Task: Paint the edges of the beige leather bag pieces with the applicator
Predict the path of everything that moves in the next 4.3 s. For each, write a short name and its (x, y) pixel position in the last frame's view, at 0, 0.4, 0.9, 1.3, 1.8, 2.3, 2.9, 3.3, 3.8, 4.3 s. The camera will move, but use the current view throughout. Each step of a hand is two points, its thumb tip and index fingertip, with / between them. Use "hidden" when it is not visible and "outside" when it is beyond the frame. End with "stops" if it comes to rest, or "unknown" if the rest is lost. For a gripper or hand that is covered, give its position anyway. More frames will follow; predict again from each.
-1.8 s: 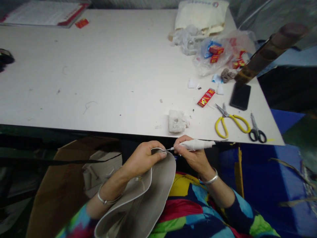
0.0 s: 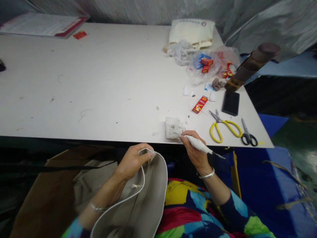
white wrapped applicator with metal tips: (198, 144) (189, 148) (183, 146) (186, 171) (184, 173) (175, 176) (177, 185) (176, 187) (179, 184) (188, 175)
beige leather bag piece: (136, 200) (135, 206) (135, 209) (132, 209) (134, 215) (135, 223) (135, 237) outside (139, 233) (138, 225)
left hand: (155, 154)/(153, 155) (157, 160)/(154, 159) (158, 162)/(156, 160) (156, 159)/(153, 157) (157, 160)/(155, 160) (157, 167)/(158, 161) (159, 173)/(157, 168) (160, 173)/(159, 169) (162, 169)/(159, 165) (159, 166)/(158, 163)
right hand: (181, 137)/(182, 138) (168, 151)/(169, 153) (162, 152)/(165, 153) (160, 166)/(161, 167) (166, 162)/(162, 156) (158, 168)/(164, 163) (161, 173)/(164, 169) (163, 176)/(165, 171) (165, 171)/(167, 167) (170, 165)/(171, 158)

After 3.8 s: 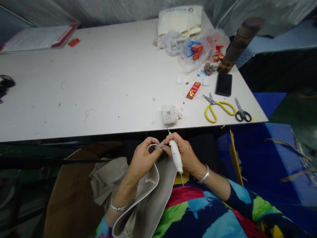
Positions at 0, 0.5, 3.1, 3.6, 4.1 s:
white wrapped applicator with metal tips: (176, 157) (183, 148) hidden (136, 145) (130, 135)
left hand: (161, 148)/(159, 146) (159, 146)/(158, 145) (101, 153)/(106, 154) unknown
right hand: (164, 148)/(165, 145) (167, 142)/(167, 137) unknown

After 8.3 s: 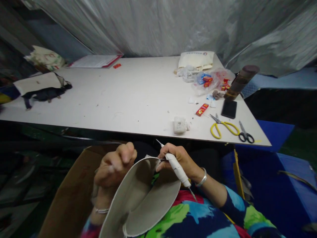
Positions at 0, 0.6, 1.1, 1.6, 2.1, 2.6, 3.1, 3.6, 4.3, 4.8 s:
white wrapped applicator with metal tips: (178, 169) (180, 160) (199, 147) (203, 134) (199, 133) (203, 132) (195, 135) (194, 140) (203, 133) (197, 132)
beige leather bag piece: (141, 198) (145, 192) (163, 171) (168, 163) (168, 161) (165, 165) (164, 168) (164, 165) (163, 158) (161, 159)
left hand: (128, 159)/(130, 161) (162, 162)/(166, 151) (170, 145)/(169, 148) (174, 141)/(173, 145) (175, 142)/(174, 145) (176, 143)/(174, 146) (176, 146)/(175, 148) (175, 145)/(173, 148) (171, 134)/(167, 138) (170, 133)/(166, 136)
right hand: (156, 170)/(162, 161) (160, 153)/(167, 151) (185, 138)/(185, 136) (189, 128)/(191, 129) (185, 128)/(187, 129) (188, 127)/(189, 129) (181, 135)/(181, 140) (180, 138)/(180, 143) (189, 127)/(189, 129) (185, 128)/(185, 129)

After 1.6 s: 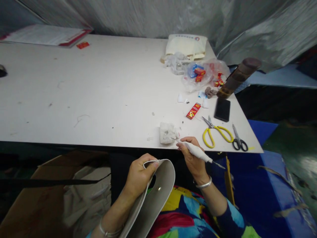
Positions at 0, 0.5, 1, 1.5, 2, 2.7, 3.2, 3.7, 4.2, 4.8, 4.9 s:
white wrapped applicator with metal tips: (197, 151) (191, 149) (197, 150) (186, 154) (186, 160) (196, 150) (189, 149) (184, 146) (174, 139) (181, 184) (180, 180)
beige leather bag piece: (151, 198) (151, 193) (147, 201) (146, 205) (146, 202) (143, 194) (141, 194) (141, 199) (143, 199) (141, 204) (140, 205)
left hand: (159, 162)/(158, 166) (161, 161)/(161, 164) (162, 163)/(160, 165) (162, 166)/(161, 168) (161, 167)/(159, 170) (155, 155)/(151, 155) (154, 151)/(150, 152) (156, 157)/(153, 157) (159, 159)/(155, 159) (153, 159)/(149, 159) (153, 160)/(149, 160)
right hand: (179, 142)/(181, 142) (174, 142)/(176, 142) (178, 142)/(179, 142) (168, 155)/(169, 159) (168, 157)/(168, 163) (179, 141)/(179, 142) (173, 143)/(174, 143) (166, 147)/(167, 151) (160, 144)/(164, 151) (158, 175)/(154, 166) (161, 171)/(156, 160)

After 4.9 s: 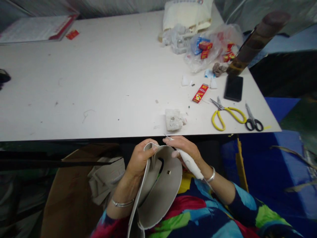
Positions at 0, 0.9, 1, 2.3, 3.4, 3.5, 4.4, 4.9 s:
white wrapped applicator with metal tips: (190, 163) (181, 159) (180, 159) (175, 156) (213, 205) (198, 222) (182, 183) (181, 181)
beige leather bag piece: (154, 187) (151, 201) (151, 201) (141, 178) outside outside outside outside
left hand: (161, 147)/(157, 147) (162, 158)/(158, 150) (159, 157)/(156, 150) (150, 206)/(153, 200) unknown
right hand: (171, 157)/(165, 146) (161, 157)/(162, 154) (162, 157)/(163, 155) (162, 152)/(164, 151) (170, 197)/(179, 171) (155, 232)/(164, 187) (158, 180)/(156, 176) (151, 182)/(156, 172)

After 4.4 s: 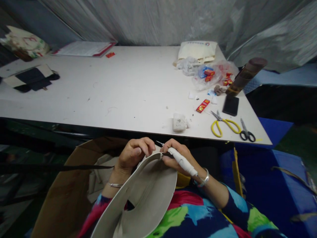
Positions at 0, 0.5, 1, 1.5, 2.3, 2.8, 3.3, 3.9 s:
white wrapped applicator with metal tips: (183, 162) (182, 160) (184, 158) (202, 145) (190, 157) (191, 157) (215, 142) (203, 133)
beige leather bag piece: (139, 197) (137, 194) (146, 188) (161, 172) (162, 171) (166, 164) (130, 148) (166, 157)
left hand: (141, 150)/(144, 155) (140, 149)/(146, 146) (164, 150)/(164, 149) (168, 142)/(169, 144) (169, 146)/(166, 140) (167, 146)/(167, 148) (134, 121)/(127, 136) (171, 140)/(172, 143)
right hand: (164, 158)/(163, 154) (159, 158)/(164, 152) (165, 148)/(169, 146) (188, 135)/(186, 132) (173, 147)/(175, 145) (171, 145)/(175, 143) (199, 131)/(193, 132) (188, 125)/(189, 127)

